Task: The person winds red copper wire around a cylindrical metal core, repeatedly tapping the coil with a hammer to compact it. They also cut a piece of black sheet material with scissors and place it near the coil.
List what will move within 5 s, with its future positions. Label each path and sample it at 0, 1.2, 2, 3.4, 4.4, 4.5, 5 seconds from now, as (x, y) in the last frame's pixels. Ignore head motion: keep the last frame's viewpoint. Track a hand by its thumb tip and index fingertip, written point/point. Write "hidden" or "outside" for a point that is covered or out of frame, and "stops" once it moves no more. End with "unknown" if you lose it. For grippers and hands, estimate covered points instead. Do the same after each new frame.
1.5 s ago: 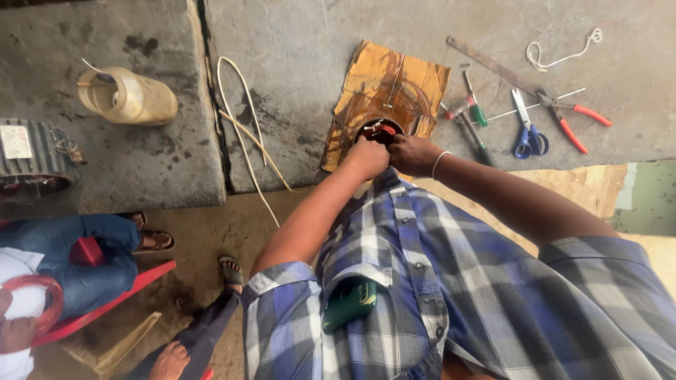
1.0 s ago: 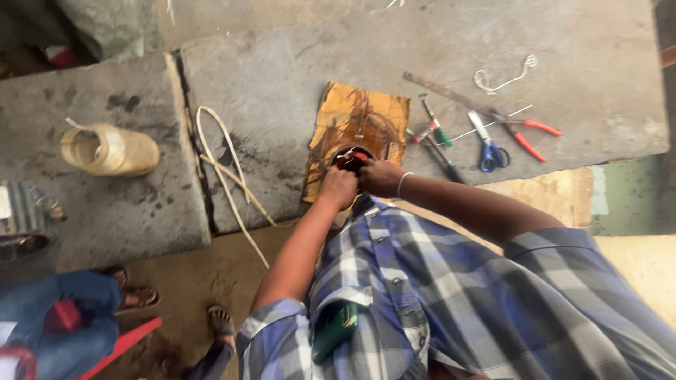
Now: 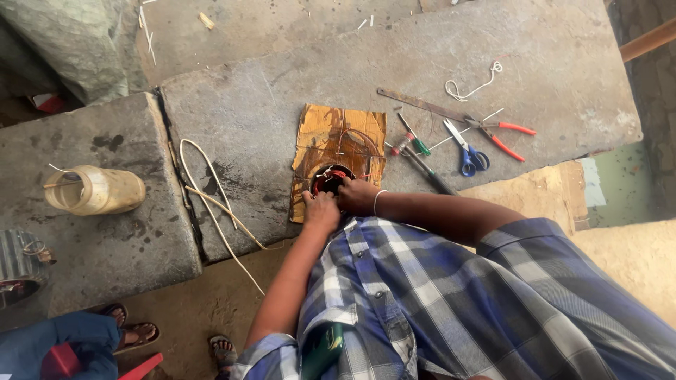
left hand: (333, 201)/(336, 202) (334, 202)/(336, 204) (341, 210)/(344, 216) (326, 194)/(308, 189) (335, 175)/(325, 162) (335, 176)/(325, 163) (326, 177)/(325, 162)
right hand: (343, 207)/(347, 204) (340, 210)/(346, 206) (354, 213)/(358, 211) (345, 174)/(339, 171) (425, 182)/(391, 187) (421, 184)/(389, 190) (351, 184)/(359, 160)

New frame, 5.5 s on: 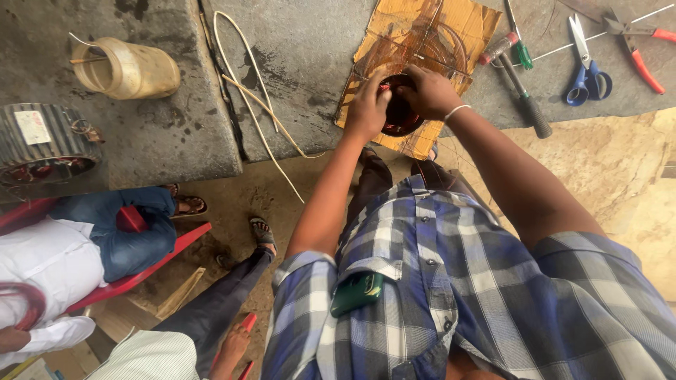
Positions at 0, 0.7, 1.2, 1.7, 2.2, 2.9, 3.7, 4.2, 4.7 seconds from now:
cylindrical metal stator with red copper windings: (398, 104) (397, 108) (390, 109) (386, 113) (386, 111) (388, 97) stops
left hand: (389, 93)/(381, 66) (378, 102)/(367, 88) (377, 94)/(381, 77) (367, 126)/(369, 74) (363, 107)/(381, 65) (394, 120)/(390, 123) (393, 120)/(389, 126) (391, 115)/(390, 119) (391, 123)/(390, 127)
right hand: (400, 89)/(403, 74) (402, 103)/(405, 78) (427, 125)/(425, 108) (479, 147)/(458, 149) (476, 153)/(467, 154) (405, 121)/(407, 119) (402, 122)/(408, 115) (402, 122)/(404, 115) (403, 128)/(406, 123)

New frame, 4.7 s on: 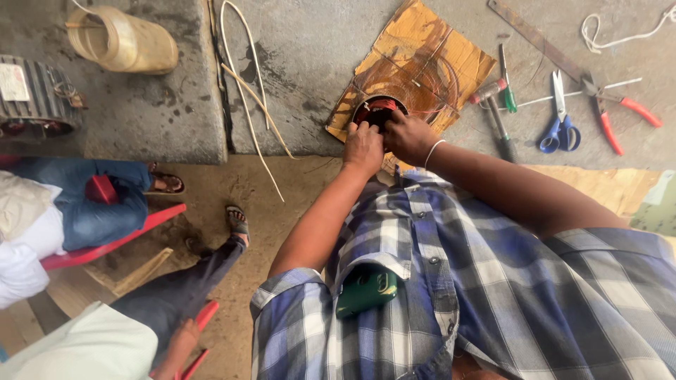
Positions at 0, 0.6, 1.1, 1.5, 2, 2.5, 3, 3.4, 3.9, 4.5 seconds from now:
cylindrical metal stator with red copper windings: (380, 116) (388, 129) (378, 123) (379, 120) (372, 121) (370, 119) (372, 113) (377, 120) stops
left hand: (379, 140)/(378, 144) (386, 107)/(396, 94) (379, 104)/(389, 97) (375, 102)/(382, 94) (368, 102)/(375, 91) (367, 104)/(374, 91) (369, 97)/(374, 86) (369, 102)/(380, 89) (347, 112)/(361, 107) (356, 122)/(348, 122)
right hand: (390, 147)/(394, 142) (405, 127)/(411, 109) (387, 128)/(392, 104) (385, 114)/(385, 103) (377, 112)/(379, 101) (372, 108)/(378, 103) (375, 105)/(380, 101) (380, 107)/(379, 97) (468, 187)/(472, 177) (453, 223)/(456, 218)

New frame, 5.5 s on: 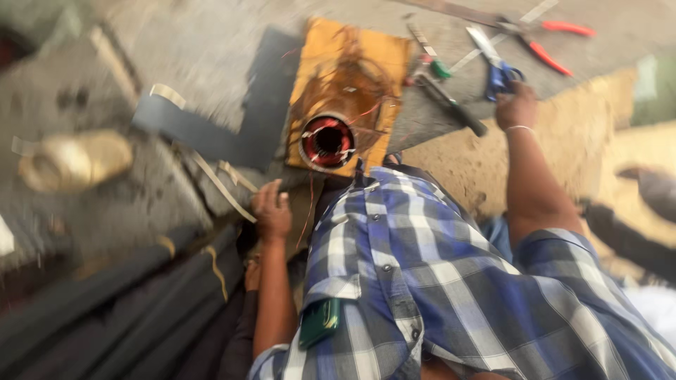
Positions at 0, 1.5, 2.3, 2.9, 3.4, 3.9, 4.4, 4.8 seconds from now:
blue-handled scissors: (496, 65) (477, 170) (251, 138) (237, 146) (226, 153) (231, 158) (226, 153) (226, 146)
large dark grey L-shaped sheet: (248, 121) (253, 119) (198, 57) (181, 47) (179, 53) (186, 51) (195, 48) (208, 46)
left hand: (284, 194)/(278, 179) (205, 112)/(213, 103) (228, 97)/(185, 52) (224, 88)/(157, 38) (223, 95)/(155, 49) (215, 86)/(156, 41) (231, 98)/(177, 48) (246, 111)/(200, 59)
right hand: (495, 86)/(508, 70) (478, 176)/(482, 176) (308, 154)/(306, 152) (291, 165)/(293, 162) (283, 168)/(287, 167) (285, 171)/(289, 168) (281, 165)/(288, 164) (282, 155)/(286, 157)

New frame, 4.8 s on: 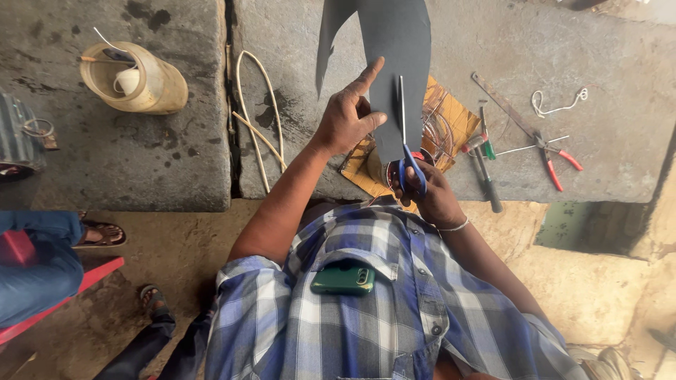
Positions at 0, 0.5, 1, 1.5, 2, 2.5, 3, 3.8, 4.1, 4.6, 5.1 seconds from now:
blue-handled scissors: (405, 145) (404, 143) (400, 148) (376, 149) (361, 154) (352, 155) (344, 155) (472, 176) stops
large dark grey L-shaped sheet: (395, 53) (398, 50) (404, 54) (373, 91) (367, 93) (351, 95) (342, 94) stops
small dark grey rectangular strip: hidden hidden hidden hidden hidden hidden (283, 143) (295, 135) (359, 153) (503, 153) (511, 198)
left hand: (383, 118)/(377, 58) (387, 113)/(380, 59) (377, 106)/(367, 52) (332, 123)/(334, 76) (320, 128)/(310, 78) (314, 132)/(307, 82) (304, 136)/(299, 87) (295, 114)/(288, 102) (354, 133)/(347, 124) (509, 203)/(512, 193) unknown
right hand: (410, 170)/(395, 171) (410, 167)/(396, 174) (413, 171)/(393, 175) (400, 161)/(381, 180) (380, 172)/(371, 180) (370, 172)/(362, 183) (363, 172)/(349, 179) (464, 182)/(475, 186) (457, 182)/(465, 177) (491, 168)/(492, 165) (504, 199)/(504, 198)

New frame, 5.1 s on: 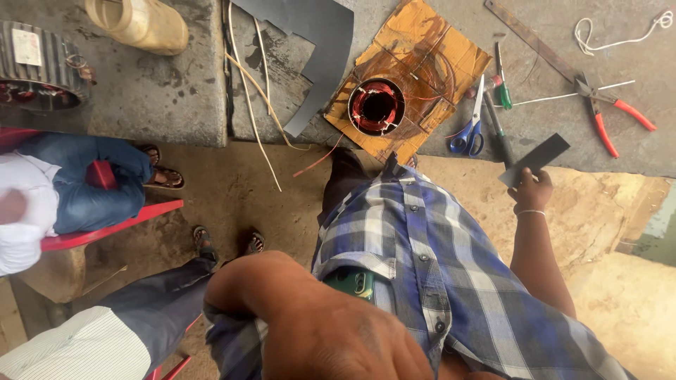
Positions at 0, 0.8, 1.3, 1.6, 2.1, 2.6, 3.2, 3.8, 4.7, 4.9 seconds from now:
small dark grey rectangular strip: (534, 160) (523, 189) (518, 167) (500, 138) (437, 123) (418, 121) (454, 136) (474, 142) (406, 120) (408, 119)
right hand: (523, 161)/(528, 160) (511, 187)/(520, 183) (497, 173)/(509, 168) (473, 150)/(482, 143) (424, 138)/(432, 130) (413, 128)/(422, 124) (450, 145)/(458, 147) (456, 154)/(466, 150) (404, 124)/(416, 125) (402, 121)/(413, 124)

